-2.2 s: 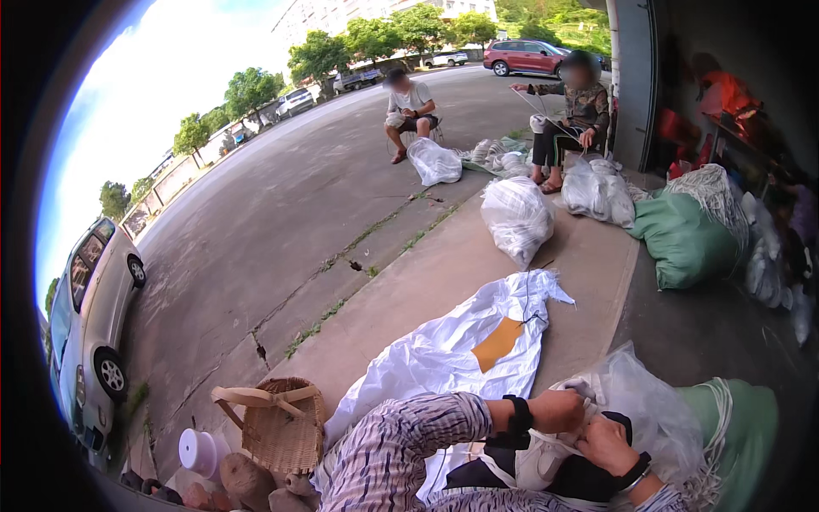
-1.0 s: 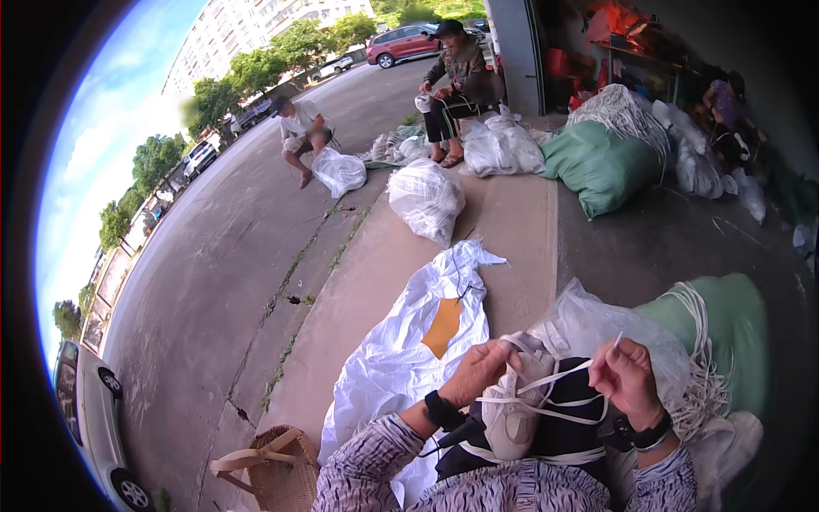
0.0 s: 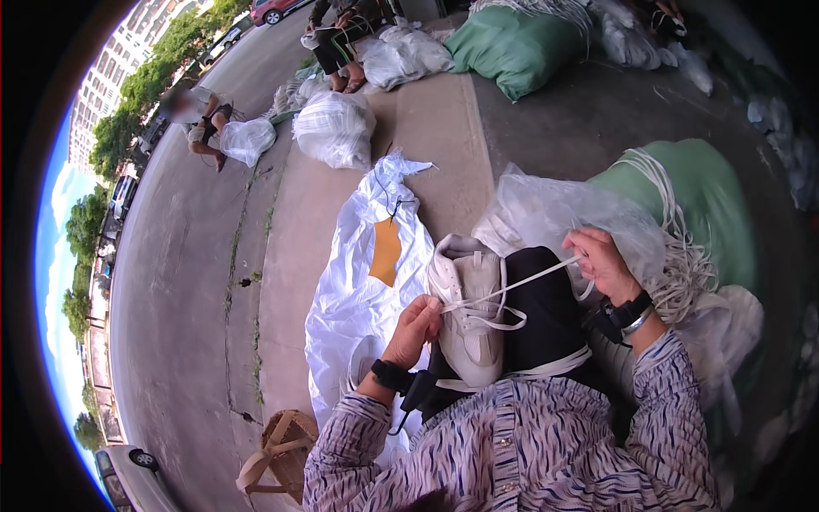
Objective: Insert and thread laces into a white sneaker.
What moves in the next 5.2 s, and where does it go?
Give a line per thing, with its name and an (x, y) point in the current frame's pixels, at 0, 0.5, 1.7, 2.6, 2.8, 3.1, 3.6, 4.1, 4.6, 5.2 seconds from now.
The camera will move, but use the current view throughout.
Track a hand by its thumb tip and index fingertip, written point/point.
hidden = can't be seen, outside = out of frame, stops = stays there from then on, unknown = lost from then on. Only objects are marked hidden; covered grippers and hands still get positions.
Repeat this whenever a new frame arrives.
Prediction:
white shoelace: (493, 297) (474, 306) (460, 305) (479, 307) (478, 308) (472, 309) (478, 308) (477, 312) (481, 304) (500, 303)
left hand: (438, 302)/(439, 310) (441, 315)/(434, 316) (319, 285)/(319, 280) (448, 314)/(445, 325) (441, 309)/(446, 313) (439, 308)/(444, 312) (452, 305)/(449, 311) (459, 301)/(470, 288) (467, 282)/(459, 287) (464, 297)/(463, 288)
right hand: (572, 234)/(568, 246) (513, 304)/(508, 312) (540, 307)/(544, 314) (507, 296)/(512, 297) (509, 296)/(517, 298) (507, 301)/(513, 306) (508, 300)/(508, 302) (509, 300)/(507, 296) (497, 286)/(500, 281) (506, 227)/(500, 234)

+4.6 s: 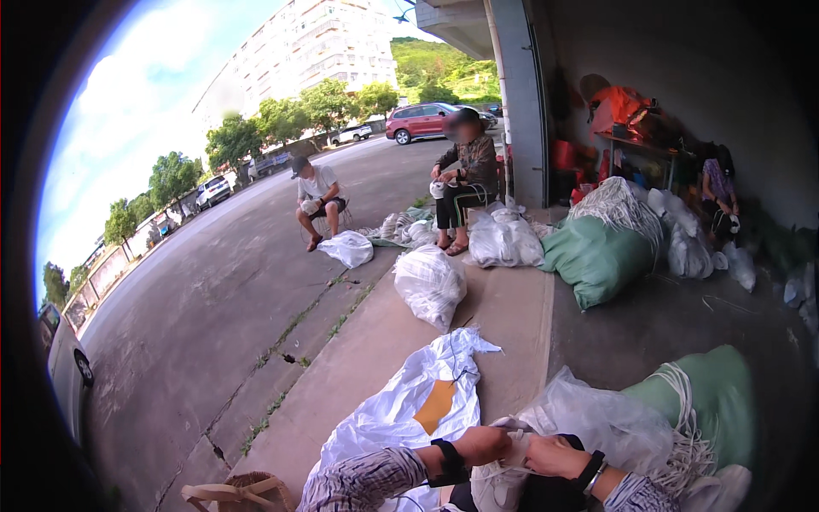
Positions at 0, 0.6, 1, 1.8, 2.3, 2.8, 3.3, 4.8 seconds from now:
white shoelace: (512, 468) (532, 468) (512, 469) (526, 471) (532, 470) (529, 473) (535, 473) (506, 471)
left hand: (508, 449)/(499, 451) (503, 459)/(504, 452) (500, 457)/(501, 454) (496, 460)/(494, 456) (506, 458)/(509, 453) (506, 457)/(514, 451) (512, 466)/(525, 453) (496, 457)/(497, 454)
right hand: (530, 458)/(532, 455) (557, 415)/(551, 419) (524, 429)/(524, 428) (548, 443)/(544, 441) (547, 443)/(540, 437) (534, 448)/(531, 448) (538, 442)/(537, 442) (521, 459)/(525, 458)

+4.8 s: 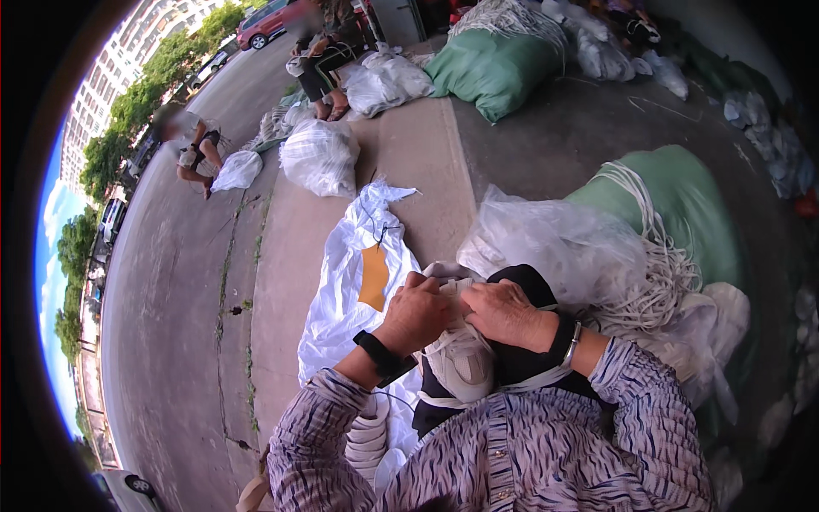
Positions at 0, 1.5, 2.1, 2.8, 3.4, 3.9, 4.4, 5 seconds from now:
white shoelace: (461, 330) (463, 325) (462, 318) (467, 317) (476, 312) (463, 326) (461, 315) (460, 317)
left hand: (443, 316)/(443, 313) (381, 298)/(404, 299) (242, 325)/(258, 316) (449, 329)/(455, 321) (438, 333)/(424, 312) (435, 334)/(426, 331) (414, 295)/(415, 289) (417, 297)/(420, 295)
right hand: (470, 311)/(474, 309) (516, 334)/(525, 341) (692, 248)/(683, 243) (491, 312)/(494, 302) (532, 279)/(530, 275) (487, 325)/(483, 319) (495, 326)/(492, 322) (491, 320)/(487, 318)

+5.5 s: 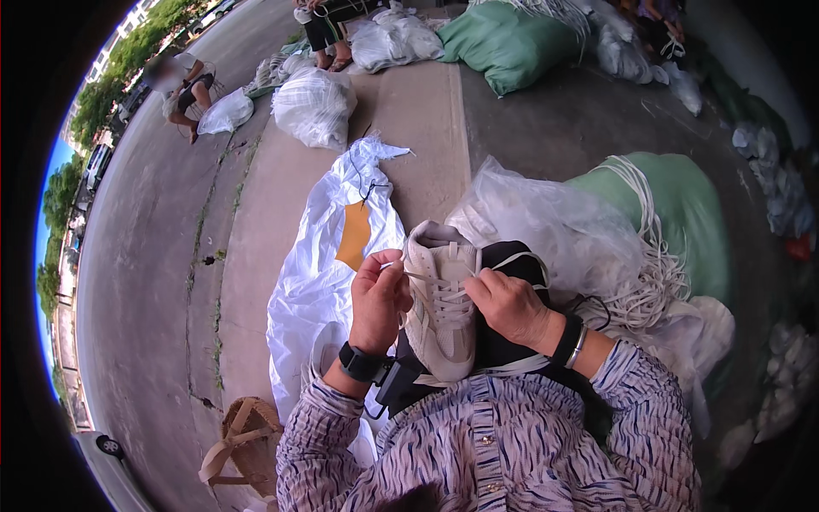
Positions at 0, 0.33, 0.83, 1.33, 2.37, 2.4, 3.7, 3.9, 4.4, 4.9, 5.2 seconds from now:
white sneaker: (442, 303) (441, 302) (447, 305) (449, 315) (435, 303) (435, 303) (437, 312) (441, 318) (448, 305) (453, 315) (422, 348)
white shoelace: (448, 289) (450, 283) (458, 286) (457, 282) (446, 293) (446, 293) (449, 298) (454, 304) (476, 282) (487, 292) (481, 289)
left hand: (396, 261)/(399, 256) (373, 252)/(376, 245) (441, 286)/(440, 275) (447, 272)/(437, 268) (371, 280)/(369, 258) (371, 278)/(366, 251) (429, 283)/(428, 264) (428, 301)/(435, 278) (435, 289)/(445, 279) (457, 314)/(462, 305) (437, 298)/(453, 262)
right hand: (480, 295)/(480, 292) (487, 318)/(487, 316) (477, 291)/(476, 276) (466, 272)/(473, 267) (488, 275)/(484, 269) (484, 280)/(482, 278) (479, 284)/(481, 282) (487, 291)/(487, 286) (490, 200)/(482, 209) (458, 197)/(456, 211) (428, 79)/(420, 87)

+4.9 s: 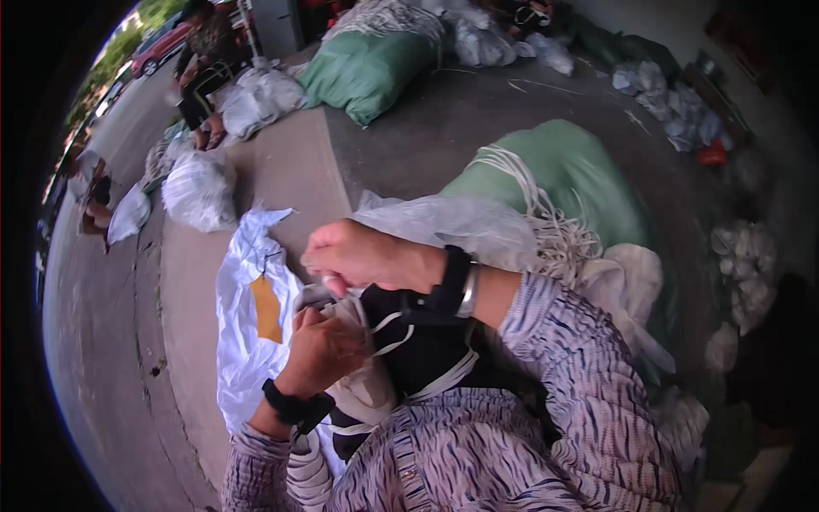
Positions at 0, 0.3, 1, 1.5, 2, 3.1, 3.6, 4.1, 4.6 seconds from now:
white sneaker: (356, 365) (344, 403) (340, 361) (340, 368) (341, 361) stops
white shoelace: (371, 335) (364, 335) (348, 333) (339, 357) (354, 315) (338, 339) (342, 340) (344, 346) (342, 347)
left hand: (359, 363)/(360, 353) (338, 354)/(339, 316) (313, 363)/(309, 348) (321, 360)/(312, 350) (328, 364)/(314, 363) (152, 384)/(156, 384) (246, 352)/(251, 343) (315, 358)/(321, 365) (313, 344)/(321, 356)
right hand: (306, 263)/(311, 275) (234, 172)/(231, 183) (349, 288)/(353, 285) (323, 326)/(322, 319) (468, 172)/(464, 171) (565, 200)/(566, 211) (374, 310)/(372, 311) (368, 320)/(374, 317) (365, 321)/(368, 316)

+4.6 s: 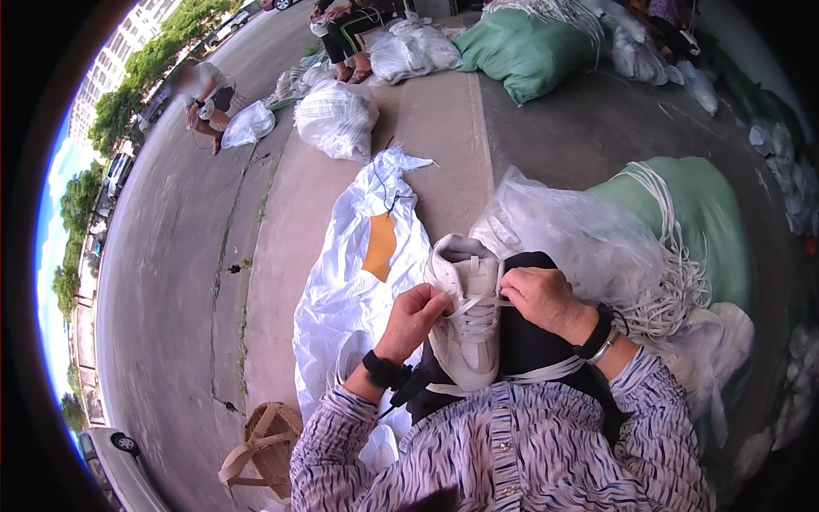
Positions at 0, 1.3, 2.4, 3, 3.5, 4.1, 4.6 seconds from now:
white sneaker: (466, 314) (470, 317) (466, 324) (468, 332) (466, 315) stops
white shoelace: (473, 306) (491, 301) (467, 310) (505, 268) (497, 290) (491, 292) (473, 295)
left hand: (446, 293)/(447, 307) (467, 257)/(470, 270) (439, 255)/(453, 263) (476, 274)/(486, 268) (452, 309)/(438, 306) (395, 268)/(410, 281) (308, 261)/(321, 265)
right hand: (506, 289)/(511, 286) (503, 253)/(503, 260) (474, 291)/(483, 284) (588, 239)/(565, 252) (589, 222)/(591, 237) (602, 236)/(595, 228) (518, 289)/(516, 290)

